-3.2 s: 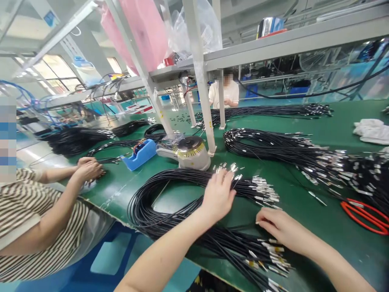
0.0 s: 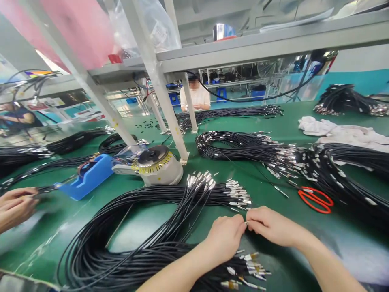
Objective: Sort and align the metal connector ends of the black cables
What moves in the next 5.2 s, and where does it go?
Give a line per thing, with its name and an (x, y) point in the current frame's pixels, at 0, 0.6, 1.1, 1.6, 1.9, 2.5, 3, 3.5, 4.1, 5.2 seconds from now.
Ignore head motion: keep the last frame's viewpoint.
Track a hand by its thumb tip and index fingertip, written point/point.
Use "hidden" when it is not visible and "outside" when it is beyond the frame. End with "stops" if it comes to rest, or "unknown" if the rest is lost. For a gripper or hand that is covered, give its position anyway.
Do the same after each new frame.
black cable with metal connector: (245, 223) (242, 222) (145, 174) hidden hidden hidden hidden hidden hidden hidden
black cable with metal connector: hidden hidden hidden (232, 232) (232, 228) (235, 230) (234, 233) (232, 230) (237, 239) (204, 201)
left hand: (243, 223)/(243, 232) (241, 222)/(242, 234) (147, 155)/(152, 154) (232, 235)/(233, 244) (230, 229)/(230, 244) (234, 234)/(232, 244) (233, 234)/(233, 243) (230, 228)/(231, 238) (241, 250)/(237, 246) (207, 202)/(206, 204)
right hand: (248, 221)/(257, 234) (243, 220)/(252, 235) (250, 250)/(244, 256) (237, 225)/(237, 234) (235, 227)/(241, 239) (236, 234)/(242, 248) (235, 233)/(243, 247) (240, 235)/(241, 244) (249, 239)/(250, 247) (258, 243)/(250, 249)

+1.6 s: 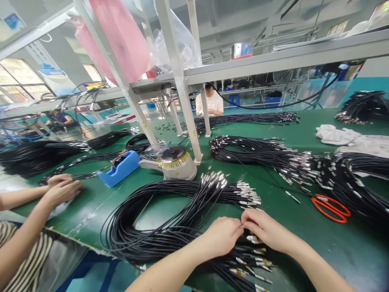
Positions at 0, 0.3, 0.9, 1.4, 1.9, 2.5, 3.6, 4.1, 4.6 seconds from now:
black cable with metal connector: (242, 226) (242, 223) (244, 225) (243, 227) (242, 224) (246, 232) (218, 195) stops
left hand: (242, 228)/(242, 238) (239, 223)/(239, 237) (243, 228)/(241, 237) (243, 227)/(242, 236) (240, 222)/(240, 231) (249, 242)/(246, 238) (221, 195)/(219, 198) (223, 193)/(217, 199) (224, 193)/(217, 200)
right hand: (247, 220)/(246, 228) (245, 222)/(250, 233) (245, 228)/(251, 241) (244, 227)/(251, 241) (249, 229)/(249, 237) (257, 234)/(258, 241) (267, 241)/(258, 244) stops

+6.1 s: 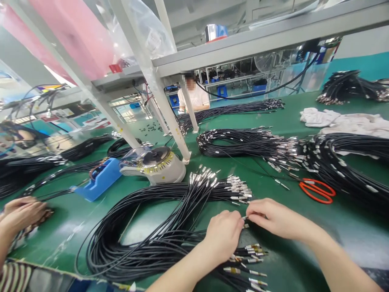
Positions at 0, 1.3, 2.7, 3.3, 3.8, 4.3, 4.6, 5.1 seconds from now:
black cable with metal connector: (244, 218) (237, 212) (240, 215) (237, 215) (236, 217) (233, 206) (140, 177) hidden
left hand: (239, 218)/(238, 228) (237, 213)/(235, 223) (238, 218)/(238, 225) (237, 218)/(236, 228) (235, 219)/(236, 230) (229, 210)/(231, 220) (149, 167)/(148, 167) (243, 220)/(246, 233)
right hand: (250, 214)/(251, 225) (241, 212)/(246, 224) (247, 211)/(251, 223) (242, 213)/(249, 226) (239, 214)/(242, 227) (241, 215)/(245, 227) (262, 243)/(256, 248) (249, 211)/(247, 217)

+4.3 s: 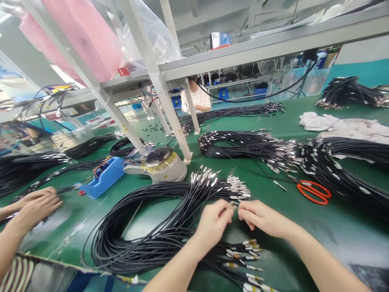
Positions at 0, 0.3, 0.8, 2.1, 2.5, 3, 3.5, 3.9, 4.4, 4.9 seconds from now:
black cable with metal connector: (232, 204) (146, 174) hidden hidden hidden hidden hidden hidden hidden hidden
black cable with metal connector: hidden hidden (241, 214) (239, 218) (231, 201) hidden hidden hidden hidden hidden
black cable with metal connector: hidden hidden hidden hidden hidden (242, 230) (241, 220) (239, 219) (238, 216) (183, 177)
left hand: (228, 208)/(230, 217) (154, 165)/(152, 165) (241, 218)/(243, 230) (239, 220)/(239, 234) (230, 203)/(230, 215) (249, 242)/(242, 245) (244, 222)/(242, 233) (241, 222)/(241, 234) (241, 221)/(241, 234) (186, 174)/(184, 182)
right hand: (240, 213)/(243, 224) (259, 241)/(254, 245) (247, 210)/(245, 215) (241, 215)/(249, 230) (240, 220)/(242, 229) (249, 238)/(251, 241) (251, 219)/(255, 233) (246, 218)/(250, 232) (243, 218)/(247, 234) (250, 241)/(246, 243)

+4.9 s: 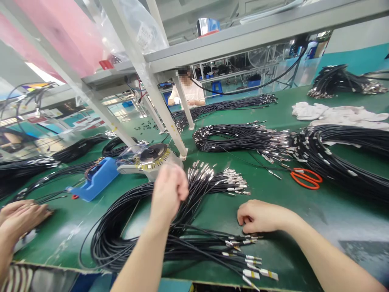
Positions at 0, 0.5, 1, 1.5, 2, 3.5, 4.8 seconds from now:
left hand: (180, 169)/(179, 177) (217, 191)/(217, 176) (223, 204)/(225, 211) (237, 195)/(239, 198) (241, 200)/(244, 202) (242, 204)/(242, 215) (239, 198)/(237, 210)
right hand: (247, 229)/(244, 230) (240, 236)/(239, 239) (244, 212)/(243, 216) (249, 201)/(246, 203) (246, 197)/(248, 206) (249, 199)/(253, 209) (245, 205)/(246, 213)

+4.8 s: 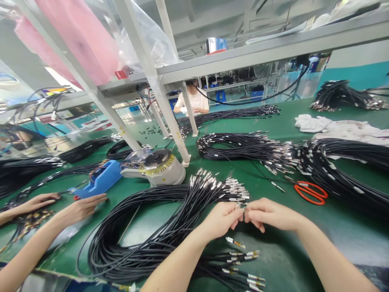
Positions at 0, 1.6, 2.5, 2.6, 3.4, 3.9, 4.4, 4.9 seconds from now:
black cable with metal connector: (241, 207) (237, 212) (172, 161) (165, 160) hidden hidden hidden hidden
black cable with metal connector: hidden hidden hidden hidden (228, 232) (229, 230) (229, 228) (178, 190)
left hand: (242, 209)/(240, 222) (238, 223)/(234, 224) (182, 163)/(181, 167) (177, 161)/(177, 160) (227, 235)/(225, 245) (227, 231)/(227, 245) (228, 228)/(228, 241) (178, 193)/(183, 198)
right hand: (247, 218)/(248, 226) (238, 220)/(245, 231) (248, 248)/(243, 249) (246, 247)/(243, 251) (232, 223)/(236, 233) (233, 227)/(240, 240) (233, 226)/(239, 238) (253, 257)/(248, 253)

